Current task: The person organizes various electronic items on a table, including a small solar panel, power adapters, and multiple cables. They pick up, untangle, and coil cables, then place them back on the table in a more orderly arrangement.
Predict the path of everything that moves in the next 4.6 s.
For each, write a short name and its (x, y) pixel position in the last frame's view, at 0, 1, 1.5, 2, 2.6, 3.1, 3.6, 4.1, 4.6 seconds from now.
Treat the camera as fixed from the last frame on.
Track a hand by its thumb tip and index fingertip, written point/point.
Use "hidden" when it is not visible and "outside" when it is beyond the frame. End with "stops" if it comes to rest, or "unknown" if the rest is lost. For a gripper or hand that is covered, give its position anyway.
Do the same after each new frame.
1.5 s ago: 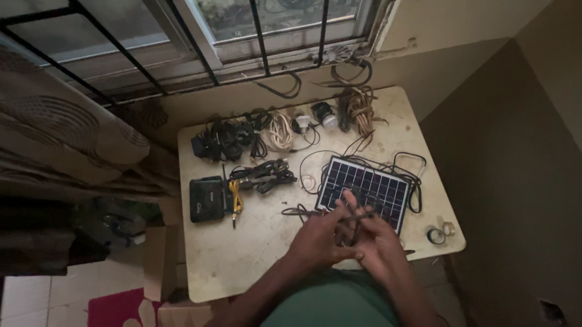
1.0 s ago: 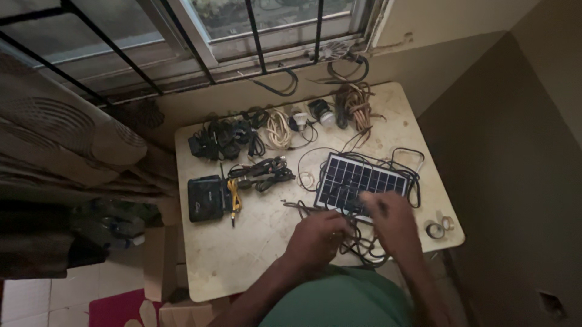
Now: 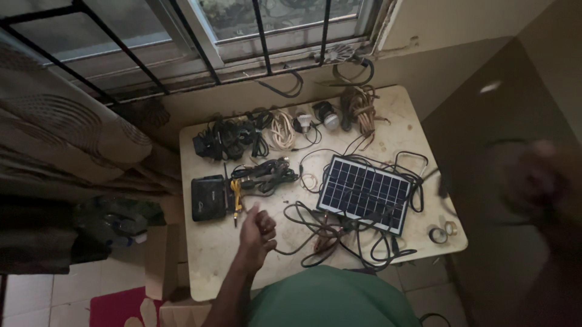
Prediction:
black cable: (314, 232) (312, 104) (270, 151) (381, 104) (413, 92) (385, 96) (296, 93) (375, 156) (396, 135)
copper alligator clamp with lead: (324, 241) (324, 241) (367, 215) (413, 188) (406, 205) (394, 200) (386, 196) (380, 194) (380, 194)
left hand: (257, 204)/(259, 224) (294, 107)/(297, 154) (229, 104)/(248, 147) (294, 131)/(314, 148) (394, 161)/(435, 182) (360, 122)/(380, 178) (266, 124)/(303, 185) (306, 165)/(321, 185) (321, 206)/(304, 179)
right hand: (536, 163)/(534, 191) (310, 229)/(305, 206) (377, 185)/(364, 195) (486, 185)/(483, 153) (581, 116)/(575, 117) (357, 193)/(360, 154) (367, 140)/(356, 145) (392, 128)/(369, 130) (488, 113)/(458, 128)

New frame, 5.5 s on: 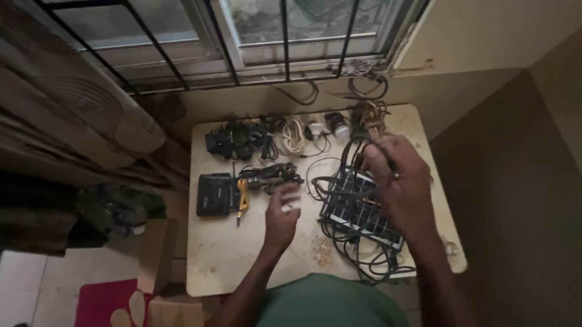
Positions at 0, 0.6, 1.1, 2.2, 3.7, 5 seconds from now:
black cable: (353, 177) (287, 203) (272, 199) (311, 212) (312, 212) (311, 176)
left hand: (299, 211)/(296, 185) (259, 210)/(265, 208) (221, 214)/(219, 231) (306, 226)/(299, 220) (309, 224)/(302, 221) (290, 192)/(291, 188)
right hand: (368, 148)/(366, 155) (304, 202)/(311, 204) (332, 198)/(331, 195) (343, 197)/(338, 193) (348, 198)/(332, 195) (413, 174)/(400, 171)

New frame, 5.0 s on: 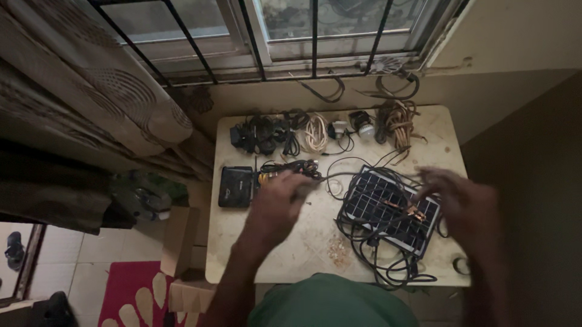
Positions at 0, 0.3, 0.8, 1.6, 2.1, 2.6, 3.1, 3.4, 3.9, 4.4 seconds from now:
black cable: (332, 176) (334, 203) (330, 206) (335, 206) (355, 213) (368, 201) (356, 187) (356, 187) (352, 190) (321, 187)
left hand: (310, 191)/(311, 187) (324, 207)/(324, 205) (326, 217)/(332, 215) (333, 209)/(346, 201) (335, 223)/(365, 206) (353, 210)/(367, 204) (345, 194)/(356, 180) (346, 193)/(361, 185) (350, 187)/(362, 182) (316, 161)/(320, 176)
right hand: (440, 180)/(426, 177) (396, 244)/(388, 190) (380, 201)/(374, 196) (373, 211)/(384, 167) (384, 184)/(382, 178) (388, 179)/(387, 173) (385, 185)/(370, 175) (363, 194)/(357, 188) (351, 194)/(353, 182) (335, 237)/(338, 234)

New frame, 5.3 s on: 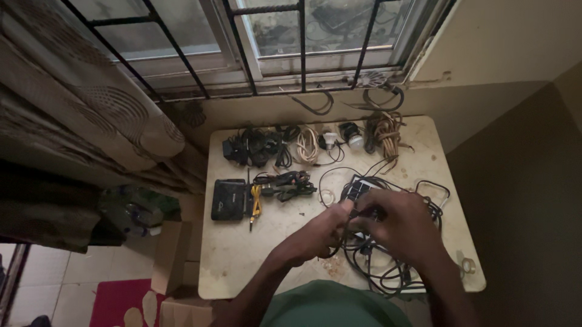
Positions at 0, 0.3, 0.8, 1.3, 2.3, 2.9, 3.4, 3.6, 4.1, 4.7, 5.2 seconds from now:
black cable: (346, 223) (347, 227) (324, 208) (329, 207) (315, 207) (340, 221) (344, 234) (346, 235) (340, 222) (342, 219) (345, 223)
left hand: (351, 203)/(345, 231) (356, 245)/(363, 241) (332, 212)/(338, 213) (337, 196)/(353, 202) (294, 164)/(309, 192) (343, 194)/(347, 223) (352, 228)/(344, 256) (357, 232)/(341, 261) (353, 221)/(350, 235) (358, 217)/(366, 221) (370, 250)/(370, 235)
right hand: (357, 224)/(360, 210) (356, 226)/(363, 207) (368, 205)/(367, 189) (343, 213)/(338, 204) (330, 246)/(322, 227) (347, 254)/(335, 251) (347, 255)/(367, 239) (354, 250)/(366, 235) (366, 215)/(367, 212) (355, 213)/(356, 202) (355, 210)/(356, 201)

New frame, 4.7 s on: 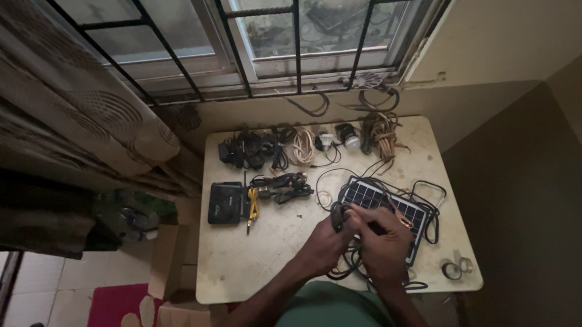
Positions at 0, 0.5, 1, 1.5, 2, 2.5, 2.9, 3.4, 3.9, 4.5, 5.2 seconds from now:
black cable: (339, 223) (342, 227) (340, 226) (351, 223) (323, 216) (310, 204) (313, 213) (331, 233) (329, 224) (334, 218) (339, 220)
left hand: (355, 220)/(363, 224) (368, 253)/(368, 238) (358, 240)/(357, 243) (358, 240)/(354, 236) (313, 178)/(311, 202) (296, 164)/(301, 184) (313, 166)/(306, 190) (346, 207)/(353, 225) (352, 216)/(340, 241) (351, 221)/(329, 220) (354, 229)/(326, 210)
right hand: (352, 216)/(353, 205) (351, 213)/(352, 203) (351, 222)/(345, 203) (341, 218)/(346, 208) (349, 221)/(348, 198) (336, 247)/(321, 247) (319, 258)/(313, 259) (340, 252)/(352, 241) (359, 228)/(359, 232) (357, 249)/(341, 216) (358, 227)/(351, 208)

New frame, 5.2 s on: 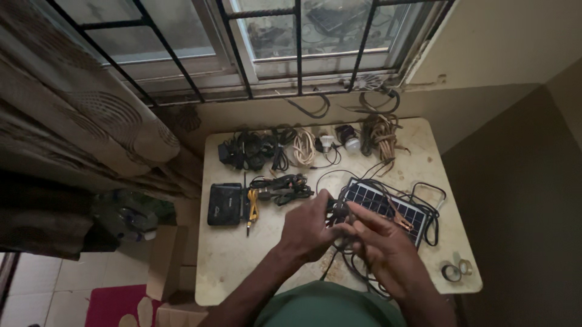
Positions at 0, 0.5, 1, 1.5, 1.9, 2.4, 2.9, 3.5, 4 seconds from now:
black cable: (339, 220) (352, 224) (346, 217) (324, 213) (314, 209) (315, 223) (334, 226) (335, 238) (344, 229)
left hand: (354, 230)/(326, 210) (353, 220)/(358, 236) (359, 223)/(363, 219) (326, 182)/(336, 211) (299, 165)/(318, 179) (303, 163)/(308, 203) (356, 204)/(364, 226) (352, 258)/(355, 254) (360, 256)/(356, 245)
right hand: (358, 227)/(351, 208) (344, 221)/(354, 212) (332, 218)/(353, 206) (345, 226)/(342, 204) (340, 244)/(336, 237) (346, 264)/(329, 253) (345, 249)/(340, 237) (362, 256)/(365, 241) (383, 239)/(378, 220)

